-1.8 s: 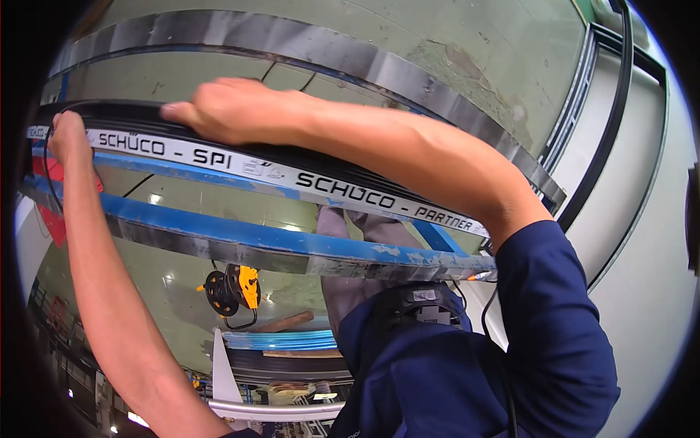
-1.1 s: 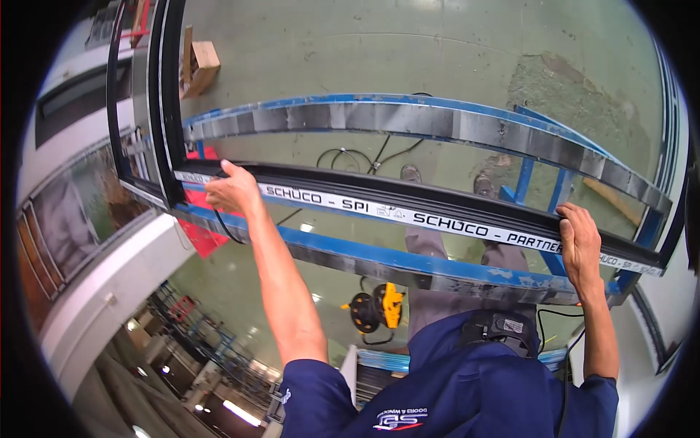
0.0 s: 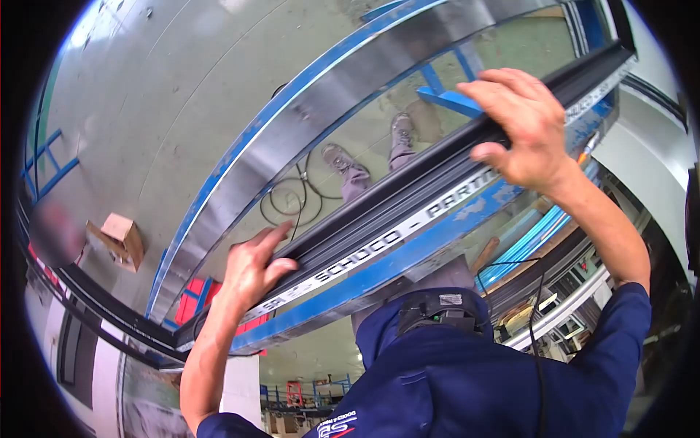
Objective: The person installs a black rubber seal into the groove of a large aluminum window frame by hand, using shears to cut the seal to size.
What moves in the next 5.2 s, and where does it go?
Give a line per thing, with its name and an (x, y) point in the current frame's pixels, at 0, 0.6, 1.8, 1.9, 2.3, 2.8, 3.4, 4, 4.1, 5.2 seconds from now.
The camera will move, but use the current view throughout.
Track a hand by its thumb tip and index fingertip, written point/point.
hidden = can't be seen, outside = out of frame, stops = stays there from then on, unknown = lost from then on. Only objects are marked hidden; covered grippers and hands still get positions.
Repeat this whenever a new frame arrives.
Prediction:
black rubber seal strip: (350, 210) (378, 168) (415, 111) (453, 111) (215, 338) (194, 336) (206, 338) (207, 335) (206, 337) (196, 354)
left hand: (300, 264)/(288, 224) (393, 199)/(377, 177) (447, 125)/(438, 116) (455, 130)/(447, 121) (481, 124)/(454, 113) (213, 342)/(185, 341) (225, 344)/(200, 338) (227, 344)/(200, 339) (226, 343)/(200, 339) (200, 363)/(193, 361)
right hand: (465, 161)/(471, 85) (479, 159)/(492, 104) (477, 144)/(478, 125) (506, 134)/(505, 130) (470, 128)/(468, 82) (338, 203)/(353, 179) (284, 279)/(300, 257) (294, 277)/(315, 263) (294, 278)/(316, 264) (216, 331)/(212, 312)

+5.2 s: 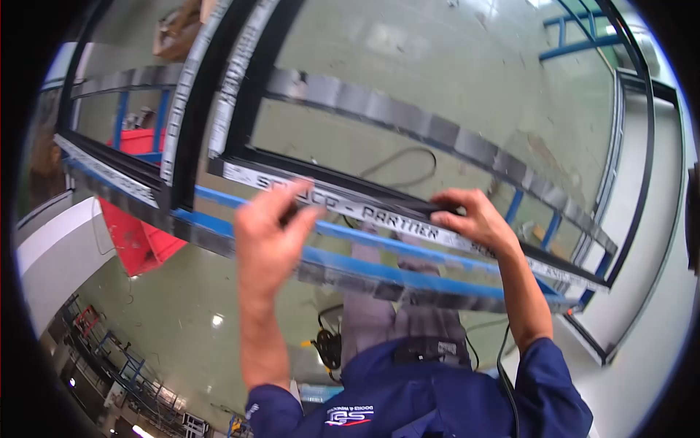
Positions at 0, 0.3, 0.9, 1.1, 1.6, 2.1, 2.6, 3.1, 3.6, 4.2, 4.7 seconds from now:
black rubber seal strip: (366, 197) (372, 173) (376, 176) (373, 173) (367, 175) (362, 176) (352, 173) (355, 175) (354, 173) (346, 170) (341, 170)
left hand: (316, 210)/(307, 191) (322, 161)/(319, 154) (317, 157)/(308, 158) (317, 156)/(310, 157) (313, 163)/(306, 162) (308, 159)/(303, 159) stops
right hand: (435, 218)/(435, 201) (431, 209)/(428, 200) (445, 209)/(443, 206) (443, 209)/(445, 207) (436, 210)/(442, 207) (431, 207)/(438, 208) (420, 203)/(425, 211) (415, 204)/(420, 210) (408, 201)/(413, 205) (394, 194)/(399, 203) (384, 191)/(389, 199)

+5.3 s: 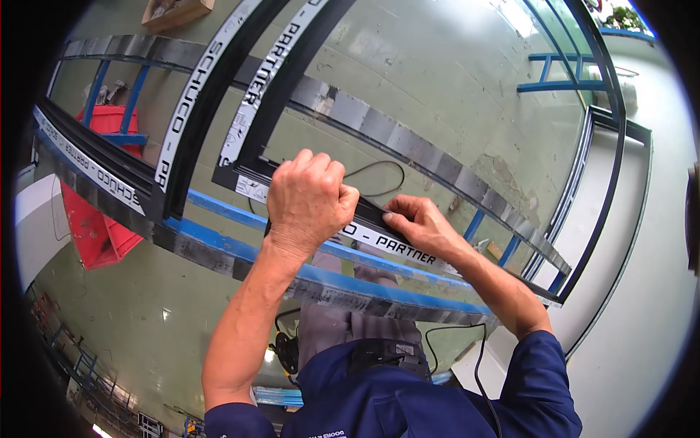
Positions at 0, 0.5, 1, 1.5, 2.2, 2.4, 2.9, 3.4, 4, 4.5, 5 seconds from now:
black rubber seal strip: (367, 203) (367, 204) (367, 201) (366, 200) (367, 203) (370, 206) (364, 203) (360, 200) (367, 204) (395, 218) (437, 241)
right hand: (383, 216)/(383, 221) (383, 214)/(381, 218) (383, 212)/(384, 217) (381, 211)/(385, 211) (387, 218)/(386, 213) (392, 219)/(393, 219) (385, 216)/(378, 212) (376, 214)/(376, 219) (392, 218)/(384, 212) (440, 242)/(436, 237) (487, 264)/(484, 260)

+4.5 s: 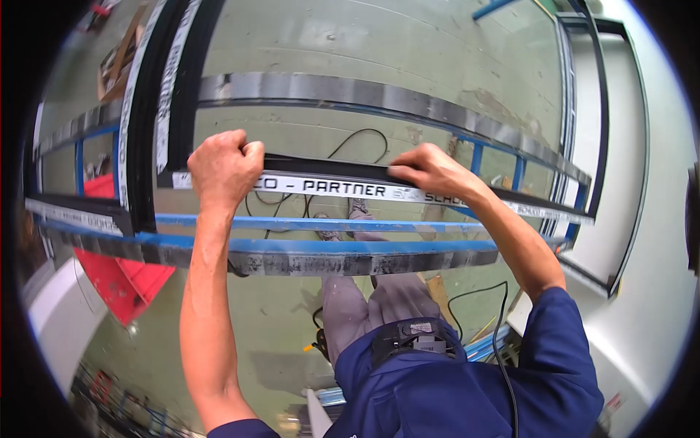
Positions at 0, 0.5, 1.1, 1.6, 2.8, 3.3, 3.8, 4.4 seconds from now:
black rubber seal strip: (323, 161) (405, 174) (299, 163) (288, 144) hidden hidden hidden hidden
metal shears: hidden hidden hidden (492, 184) (492, 184) (492, 184) (475, 205) (508, 288)
left hand: (248, 144)/(238, 154) (239, 143)/(225, 154) (231, 139)/(220, 153) (240, 131)/(228, 136) (528, 248)/(534, 227) unknown
right hand: (391, 172)/(390, 170) (471, 185)/(469, 183) (510, 271)/(505, 269) (448, 314)/(443, 311) (501, 231)/(501, 229) unknown

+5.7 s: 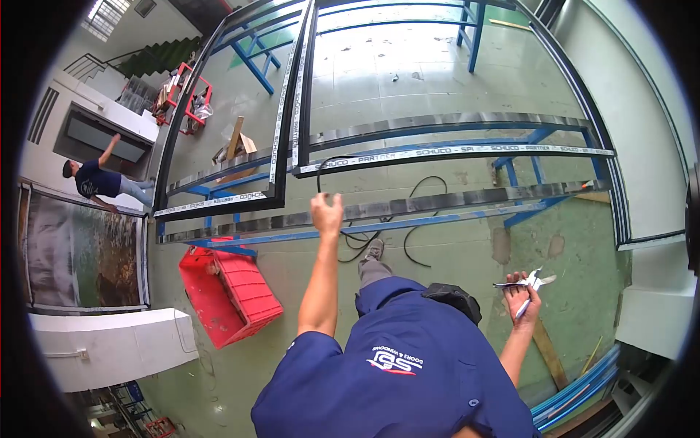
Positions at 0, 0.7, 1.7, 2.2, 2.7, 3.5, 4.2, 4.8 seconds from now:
black rubber seal strip: (334, 159) (308, 163) (309, 166) (308, 166) (311, 171) (313, 174) (330, 166) (330, 166)
metal shears: (529, 285) (463, 244) (304, 174) (304, 176) (307, 176) (307, 177) (301, 174) (435, 231)
left hand: (340, 195)/(322, 192) (302, 160)/(303, 157) (303, 161)/(304, 162) (301, 163)/(302, 162) (303, 165)/(304, 164) (302, 166)/(303, 166) (291, 168)/(292, 167) (318, 244)/(321, 242)
right hand: (530, 284)/(524, 273) (455, 239)/(451, 231) (296, 179)/(300, 190) (296, 179)/(302, 192) (299, 180)/(309, 192) (299, 182)/(308, 194) (297, 183)/(305, 196) (422, 237)/(421, 234)

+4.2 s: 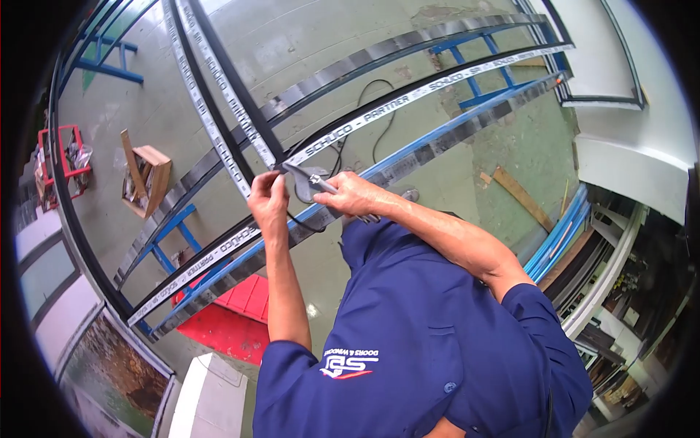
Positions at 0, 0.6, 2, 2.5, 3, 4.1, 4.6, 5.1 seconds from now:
metal shears: (313, 183) (489, 179) hidden hidden hidden hidden hidden hidden
left hand: (280, 178)/(279, 175) (352, 239)/(352, 233) unknown
right hand: (317, 200)/(334, 207) (484, 192)/(479, 186) unknown

